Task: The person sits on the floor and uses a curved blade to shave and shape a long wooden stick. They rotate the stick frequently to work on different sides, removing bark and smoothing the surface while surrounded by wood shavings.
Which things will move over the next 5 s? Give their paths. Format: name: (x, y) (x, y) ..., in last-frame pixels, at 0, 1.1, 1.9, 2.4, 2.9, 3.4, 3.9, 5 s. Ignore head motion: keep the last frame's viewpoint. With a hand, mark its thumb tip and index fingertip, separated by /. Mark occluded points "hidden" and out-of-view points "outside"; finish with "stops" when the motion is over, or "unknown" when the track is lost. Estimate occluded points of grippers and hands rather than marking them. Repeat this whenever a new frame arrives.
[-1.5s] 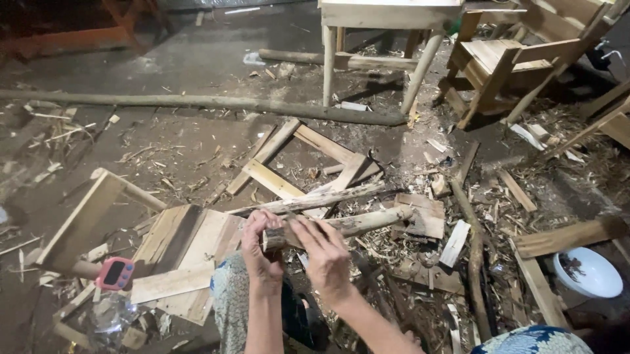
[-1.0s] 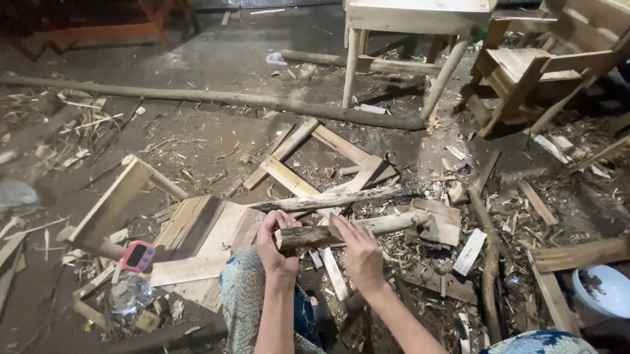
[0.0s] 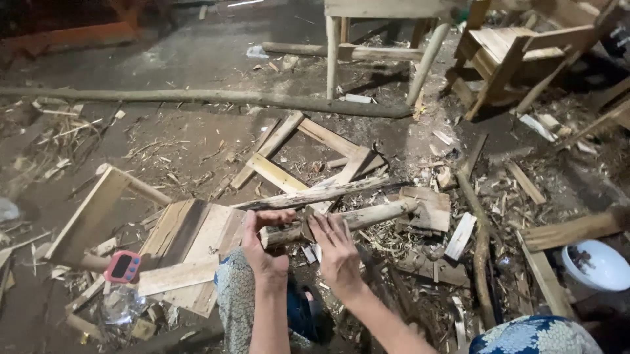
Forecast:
peeled wooden stick with notched end: (345, 222) (339, 214) (333, 209) (329, 213) (344, 210) (345, 205) (346, 209) (339, 210)
brown sandpaper piece: (308, 225) (371, 211) (390, 199) (396, 197) (424, 206) (411, 194) (399, 203) (342, 211)
left hand: (247, 210)/(272, 222) (261, 214)/(264, 217) (250, 211)/(252, 214) (246, 218)/(249, 219) (255, 210)/(259, 214) (268, 210)/(264, 205) (265, 212)/(261, 209) (266, 213)/(258, 211)
right hand: (326, 235)/(311, 217) (384, 219)/(372, 202) (400, 215)/(394, 190) (408, 216)/(401, 192) (424, 220)/(424, 199) (414, 212)/(411, 186) (407, 215)/(401, 190) (366, 217)/(347, 196)

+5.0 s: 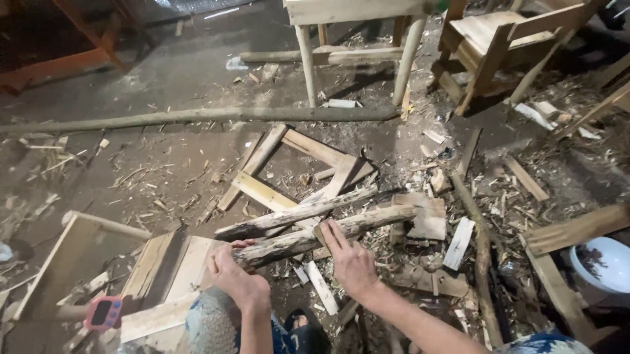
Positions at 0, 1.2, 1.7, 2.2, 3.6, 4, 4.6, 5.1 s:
brown sandpaper piece: (322, 233) (404, 203) (383, 209) (393, 202) (334, 220) (337, 228) (356, 222) (338, 233)
right hand: (349, 238)/(326, 217) (401, 225)/(407, 198) (387, 231)/(388, 197) (393, 213)/(393, 199) (354, 244)/(332, 209) (350, 243)/(331, 222) (364, 250)/(348, 213) (349, 250)/(329, 225)

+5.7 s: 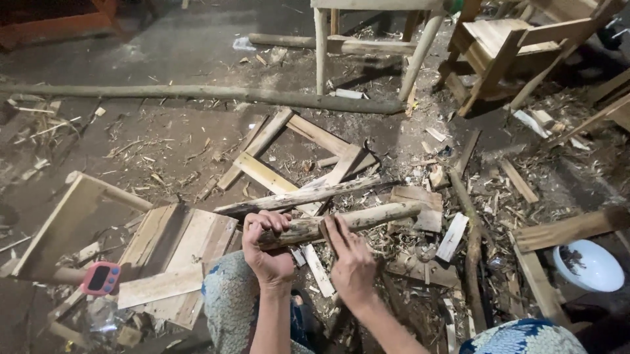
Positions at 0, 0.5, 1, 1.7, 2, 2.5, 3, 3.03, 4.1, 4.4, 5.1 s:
peeled wooden stick with notched end: (343, 222) (342, 223) (344, 227) (351, 227) (348, 225) (343, 224) (344, 220) (343, 221) (348, 206) (344, 212) (355, 210)
brown sandpaper piece: (327, 228) (382, 210) (375, 215) (389, 214) (396, 206) (421, 209) (423, 203) (423, 204) (357, 210) (377, 202) (405, 258)
left hand: (256, 224)/(262, 228) (257, 227)/(263, 231) (254, 230)/(264, 235) (265, 234)/(275, 239) (253, 232)/(262, 235) (251, 228)/(259, 230) (250, 223)/(258, 225) (248, 224)/(256, 226) (254, 216)/(261, 216) (277, 218)/(263, 221) (302, 216)/(286, 209)
right hand: (349, 241)/(332, 214) (387, 224)/(375, 206) (386, 225)/(375, 208) (400, 233)/(384, 205) (403, 218)/(393, 199) (420, 216)/(419, 200) (425, 206)/(418, 209) (423, 212)/(420, 204) (364, 225)/(361, 204) (374, 216)/(374, 193) (397, 264)/(398, 256)

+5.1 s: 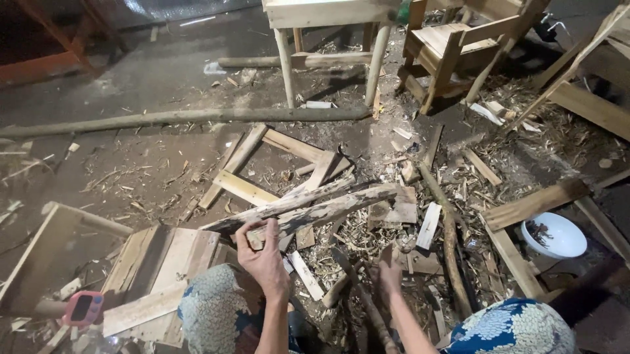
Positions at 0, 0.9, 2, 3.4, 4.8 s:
brown sandpaper piece: (387, 256) (348, 203) (396, 218) stops
curved sickle with wooden handle: (352, 276) (352, 276) (348, 272) (339, 219) (338, 230)
left hand: (275, 223)/(259, 219) (265, 225)/(261, 232) (272, 224)/(252, 229) (280, 231)/(258, 220) (283, 237)/(267, 213)
right hand: (380, 263)/(380, 255) (351, 213)/(347, 196) (344, 267)/(365, 253) (353, 253)/(354, 237) (365, 264)/(362, 253)

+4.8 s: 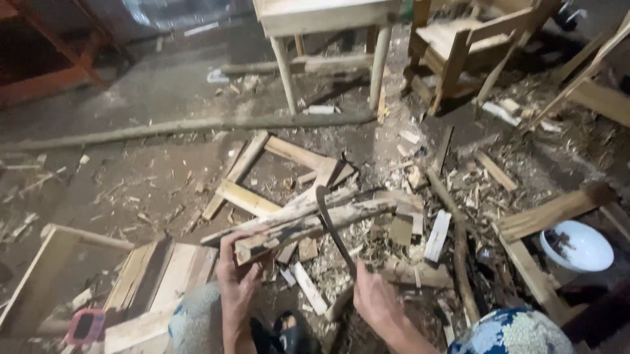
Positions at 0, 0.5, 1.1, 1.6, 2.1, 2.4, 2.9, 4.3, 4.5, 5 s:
curved sickle with wooden handle: (340, 243) (344, 236) (347, 236) (352, 234) (367, 233) (372, 232) (357, 229) (368, 230) (356, 224) (337, 235)
left hand: (268, 261)/(253, 235) (267, 258)/(249, 234) (265, 260)/(247, 235) (266, 264)/(246, 236) (269, 256)/(245, 238) (269, 258)/(245, 236) (264, 249)/(242, 237) (261, 250)/(240, 239) (260, 248)/(239, 239) (255, 247)/(241, 255)
right hand: (366, 280)/(364, 268) (370, 277)/(366, 259) (371, 275)/(368, 258) (375, 276)/(373, 253) (377, 259)/(376, 270) (383, 247)/(380, 262) (370, 248)/(366, 266) (376, 235)/(375, 257) (371, 237)/(368, 263) (353, 254)/(352, 266)

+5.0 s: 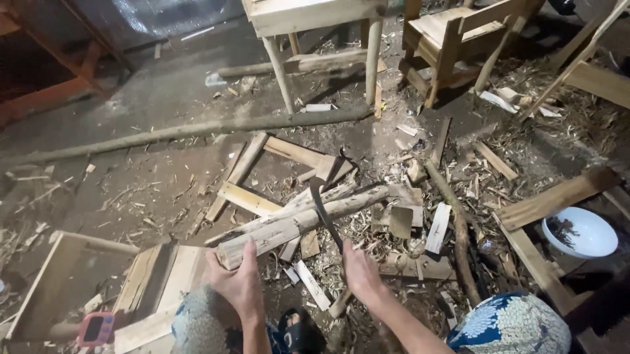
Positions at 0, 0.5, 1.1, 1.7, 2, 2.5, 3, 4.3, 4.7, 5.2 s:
peeled wooden stick with notched end: (305, 220) (304, 222) (300, 223) (298, 220) (298, 220) (292, 222) (289, 220) (289, 223) (287, 219) (283, 218)
curved sickle with wooden handle: (332, 229) (347, 227) (342, 233) (297, 246) (292, 254) (321, 234) (313, 239) stops
left hand: (248, 241)/(234, 250) (246, 243)/(233, 247) (255, 241)/(232, 233) (238, 243)/(234, 241) (236, 242)/(231, 241) (234, 241)/(231, 238) (228, 239)/(225, 234) (235, 237)/(228, 231) (233, 233)/(227, 228) (226, 231)/(220, 226)
right hand: (348, 247)/(348, 259) (356, 237)/(355, 266) (352, 258)/(352, 242) (331, 283)/(323, 259) (327, 286)/(321, 265) (322, 263)/(316, 274) (310, 268)/(315, 281) (314, 266)/(316, 275) (311, 268)/(318, 277) (312, 272)/(315, 275)

